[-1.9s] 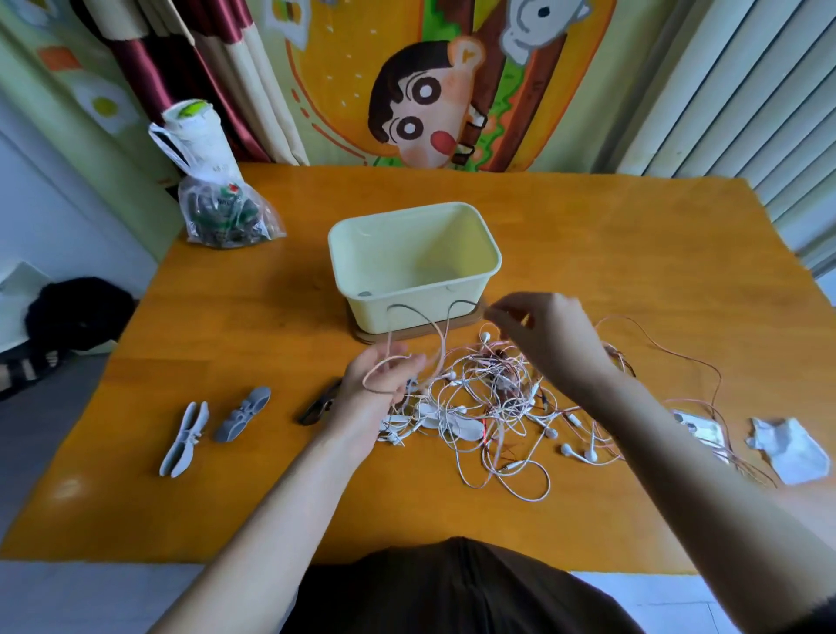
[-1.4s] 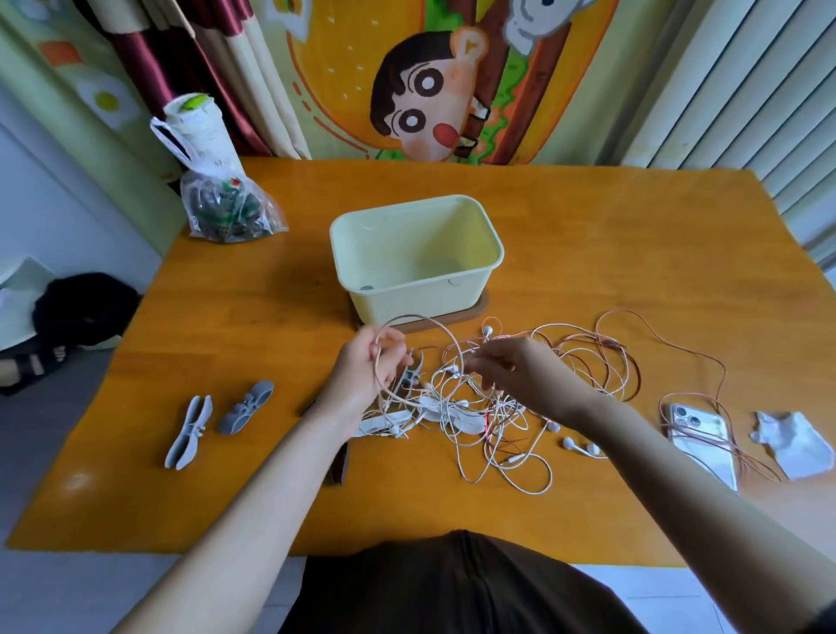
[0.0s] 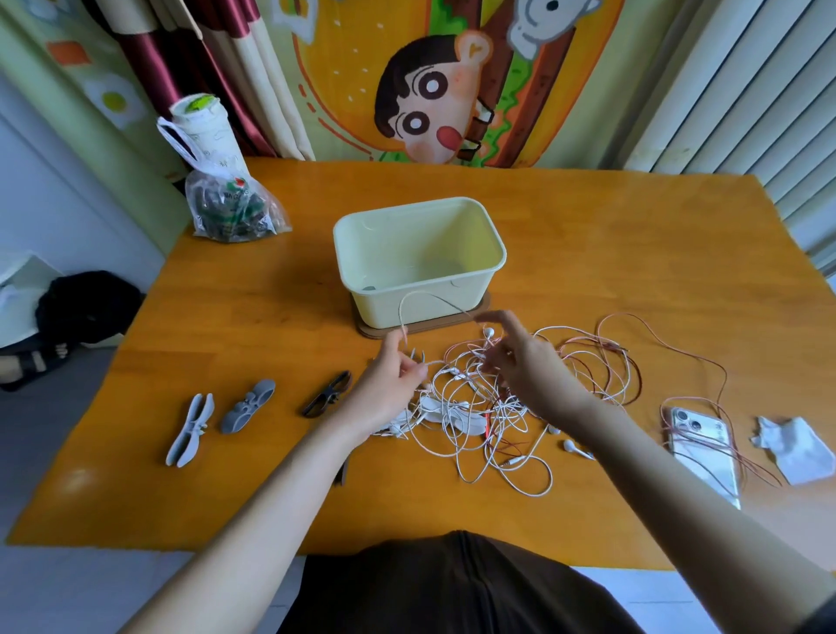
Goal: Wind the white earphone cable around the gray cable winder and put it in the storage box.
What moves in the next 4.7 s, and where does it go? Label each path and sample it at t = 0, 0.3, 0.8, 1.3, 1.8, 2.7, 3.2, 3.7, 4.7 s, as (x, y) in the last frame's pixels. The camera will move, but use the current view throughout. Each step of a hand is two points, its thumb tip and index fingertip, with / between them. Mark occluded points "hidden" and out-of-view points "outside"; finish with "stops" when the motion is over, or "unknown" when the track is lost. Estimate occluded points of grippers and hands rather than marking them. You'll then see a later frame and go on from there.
gray cable winder: (418, 389) (418, 389) (418, 389) (418, 389) (413, 415) (440, 455) stops
white earphone cable: (438, 320) (439, 349) (490, 323) (469, 337) (471, 322) (462, 341) (462, 360) (497, 345) (501, 369)
left hand: (427, 360)/(411, 323) (448, 368)/(437, 324) (402, 363)/(412, 367) (456, 326)/(468, 340) (431, 382)/(430, 403) (442, 347)/(460, 363) (455, 351)/(463, 375) (419, 387)/(429, 406) (445, 467)/(439, 444)
right hand: (491, 350)/(475, 317) (462, 359)/(453, 373) (581, 284)/(564, 293) (477, 346)/(457, 317) (516, 310)/(502, 319) (496, 327)/(485, 330) (447, 371)/(443, 345) (533, 322)/(522, 339) (510, 393)/(504, 401)

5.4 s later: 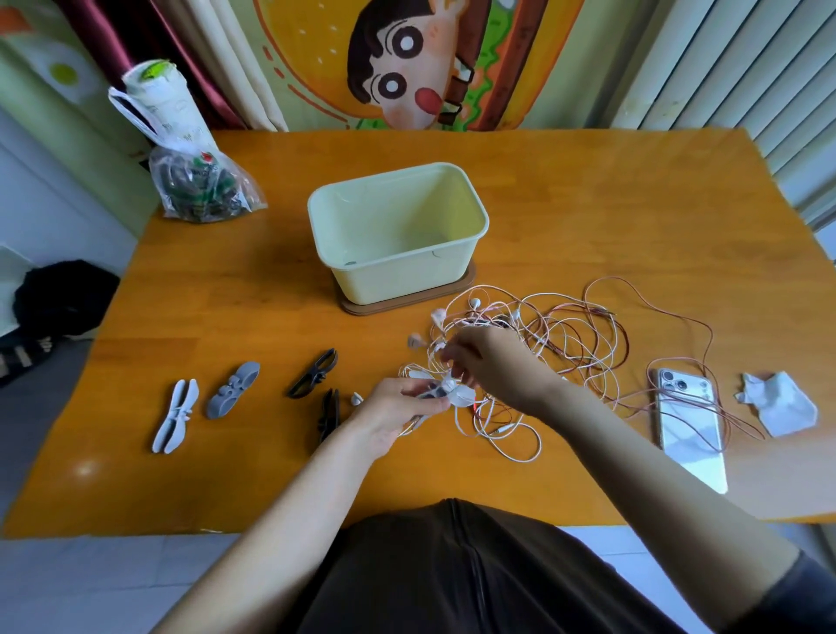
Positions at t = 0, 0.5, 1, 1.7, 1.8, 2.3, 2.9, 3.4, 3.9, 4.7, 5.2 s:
gray cable winder: (440, 388) (426, 374) (429, 350) (439, 332) (439, 332) (431, 347) (433, 346) (432, 343) (425, 335) (436, 328) (424, 378)
white earphone cable: (441, 345) (447, 357) (444, 332) (435, 330) (432, 336) (432, 338) (439, 330) (428, 333) (426, 337) (432, 339) (425, 366)
left hand: (450, 407)/(447, 391) (453, 385)/(422, 348) (426, 334)/(430, 327) (443, 361)/(444, 339) (439, 353)/(448, 336) (416, 338)/(431, 339) (425, 336)/(432, 334) (424, 337)/(435, 333) (423, 326)/(438, 327) (427, 331)/(438, 323) (429, 364)/(440, 352)
right hand: (452, 344)/(445, 361) (448, 362)/(449, 377) (445, 337)/(439, 344) (448, 341)/(450, 353) (447, 342)/(451, 355) (446, 329)/(447, 330) (456, 295)/(461, 298) (435, 331)/(436, 331) (435, 333)/(443, 319) (439, 339)/(437, 352) (435, 359)/(435, 365)

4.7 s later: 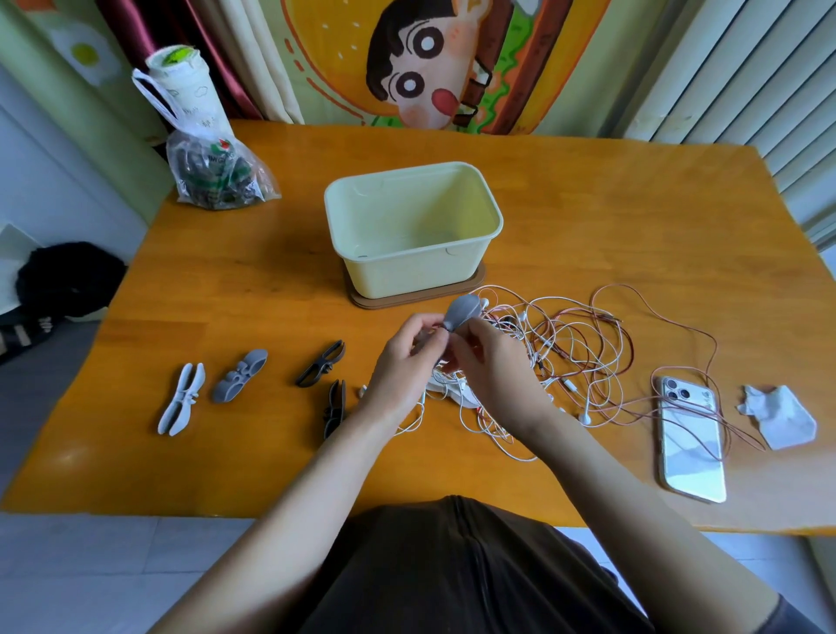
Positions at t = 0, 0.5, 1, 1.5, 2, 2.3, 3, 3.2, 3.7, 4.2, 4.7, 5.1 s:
gray cable winder: (452, 322) (436, 371) (436, 346) (444, 358) (431, 304) (427, 307) (431, 345) (449, 356) (433, 299) (415, 314) (440, 356) (457, 337)
white earphone cable: (445, 333) (436, 360) (443, 347) (454, 349) (441, 325) (436, 326) (441, 347) (454, 347) (442, 319) (422, 327) (451, 348) (461, 333)
left hand: (441, 325)/(452, 317) (440, 358)/(451, 348) (430, 346)/(447, 338) (430, 361)/(448, 348) (431, 324)/(438, 299) (427, 323)/(433, 304) (411, 356)/(422, 338) (433, 363)/(450, 347) (437, 319)/(440, 289) (410, 328)/(414, 312) (425, 367)/(437, 348) (455, 356)/(464, 324)
right hand: (453, 334)/(450, 347) (447, 353)/(446, 360) (453, 338)/(461, 347) (479, 327)/(485, 323) (464, 332)/(462, 351) (449, 350)/(445, 365) (454, 340)/(460, 349) (475, 317)/(477, 323) (464, 324)/(459, 344) (437, 350)/(430, 353) (473, 321)/(473, 326) (475, 314)/(481, 329)

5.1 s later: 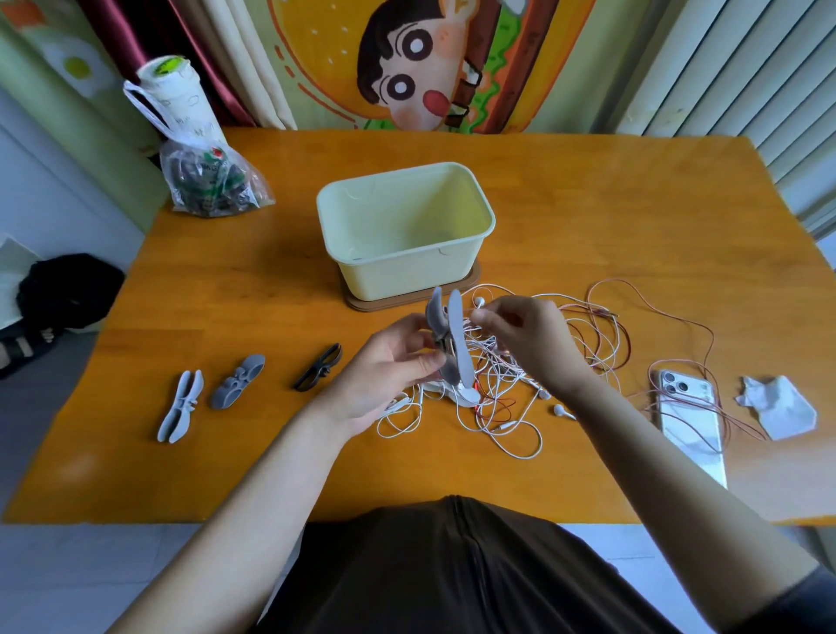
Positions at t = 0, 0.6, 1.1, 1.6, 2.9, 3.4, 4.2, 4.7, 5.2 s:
gray cable winder: (449, 336) (414, 310) (435, 340) (446, 332) (428, 348) (461, 350) (408, 314) (437, 350) (462, 340)
white earphone cable: (453, 332) (422, 325) (441, 342) (450, 332) (433, 355) (465, 345) (417, 328) (444, 347) (465, 344)
left hand: (448, 355)/(456, 323) (416, 327)/(415, 308) (417, 348)/(428, 326) (447, 348)/(453, 322) (402, 356)/(415, 336) (456, 364)/(464, 338) (413, 331)/(414, 315) (423, 364)/(429, 334) (459, 360)/(476, 330)
right hand: (467, 313)/(474, 327) (435, 350)/(427, 356) (451, 333)/(456, 338) (463, 313)/(464, 337) (451, 354)/(451, 368) (477, 317)/(482, 340) (440, 349)/(431, 354) (464, 339)/(462, 352) (479, 314)/(479, 333)

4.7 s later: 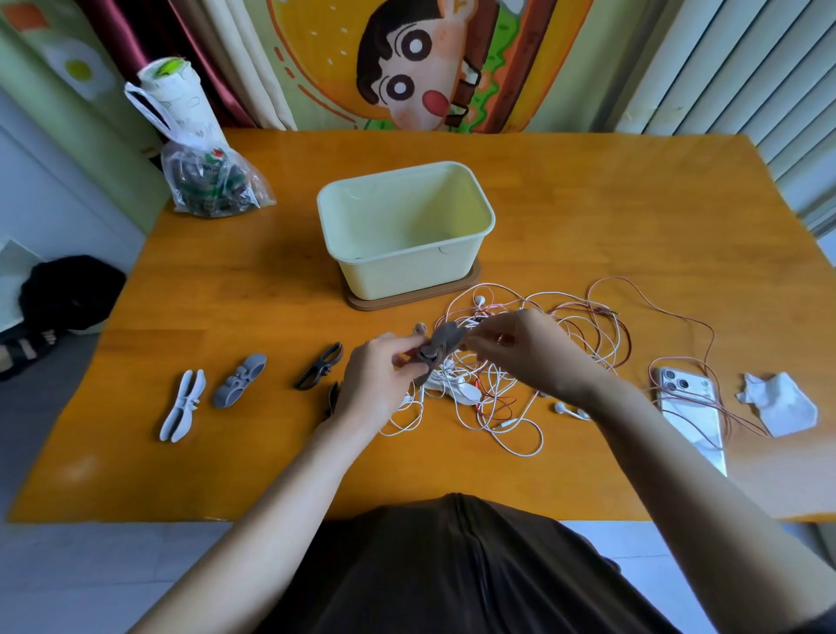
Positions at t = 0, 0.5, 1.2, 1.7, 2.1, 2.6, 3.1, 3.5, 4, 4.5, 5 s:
gray cable winder: (438, 348) (463, 337) (445, 319) (434, 308) (409, 300) (443, 329) (464, 334) (416, 291) (406, 296) (424, 303) (434, 316)
white earphone cable: (444, 345) (466, 341) (455, 313) (438, 318) (421, 314) (441, 336) (467, 334) (419, 297) (413, 312) (424, 320) (440, 316)
left hand: (423, 362)/(430, 332) (459, 357)/(476, 327) (445, 343)/(456, 313) (438, 330)/(447, 297) (418, 317)/(415, 289) (419, 342)/(430, 308) (445, 357)/(462, 324) (421, 311)/(429, 279) (404, 318)/(401, 289) (399, 320)/(404, 285) (420, 337)/(434, 290)
right hand: (465, 336)/(463, 349) (480, 311)/(479, 330) (505, 291)/(492, 305) (464, 326)/(457, 348) (444, 348)/(428, 367) (456, 335)/(447, 338) (478, 314)/(482, 329) (460, 318)/(456, 345) (429, 343)/(421, 352) (438, 322)/(439, 330) (454, 277)/(457, 294)

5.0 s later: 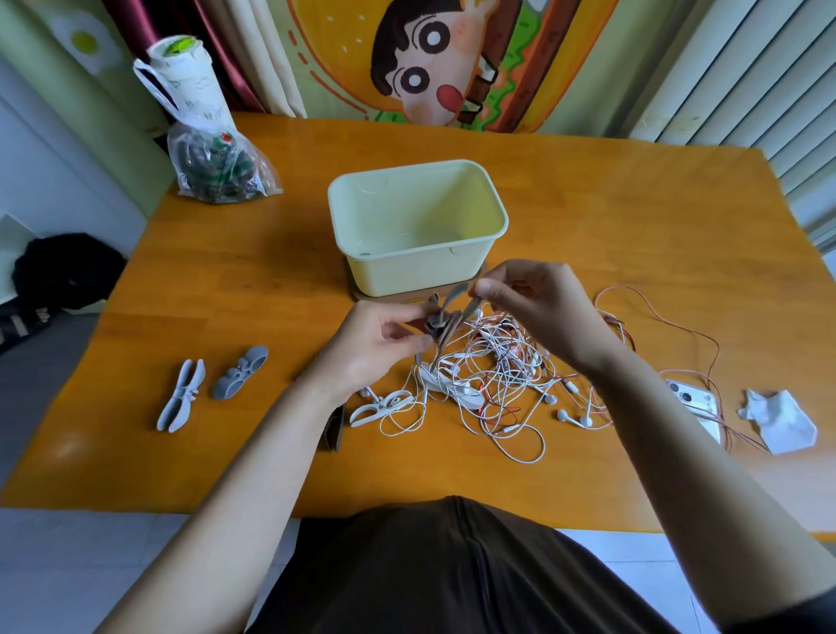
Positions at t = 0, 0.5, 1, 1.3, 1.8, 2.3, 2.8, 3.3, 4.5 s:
gray cable winder: (447, 320) (407, 270) (391, 297) (398, 321) (397, 344) (421, 365) (434, 371) (408, 276) (420, 278)
white earphone cable: (455, 320) (412, 279) (399, 316) (401, 332) (416, 345) (437, 354) (447, 362) (411, 283) (423, 284)
left hand: (432, 341)/(449, 294) (409, 294)/(411, 261) (380, 318)/(373, 288) (376, 335)/(379, 302) (400, 353)/(410, 338) (409, 373)/(417, 345) (428, 389)/(447, 364) (413, 299)/(415, 273) (437, 309)/(438, 273)
right hand: (473, 282)/(472, 300) (448, 321)/(438, 348) (410, 362)/(392, 360) (447, 321)/(428, 332) (498, 283)/(478, 304) (492, 286)/(480, 306) (531, 277)/(517, 297) (463, 335)/(451, 367) (460, 291)/(453, 325)

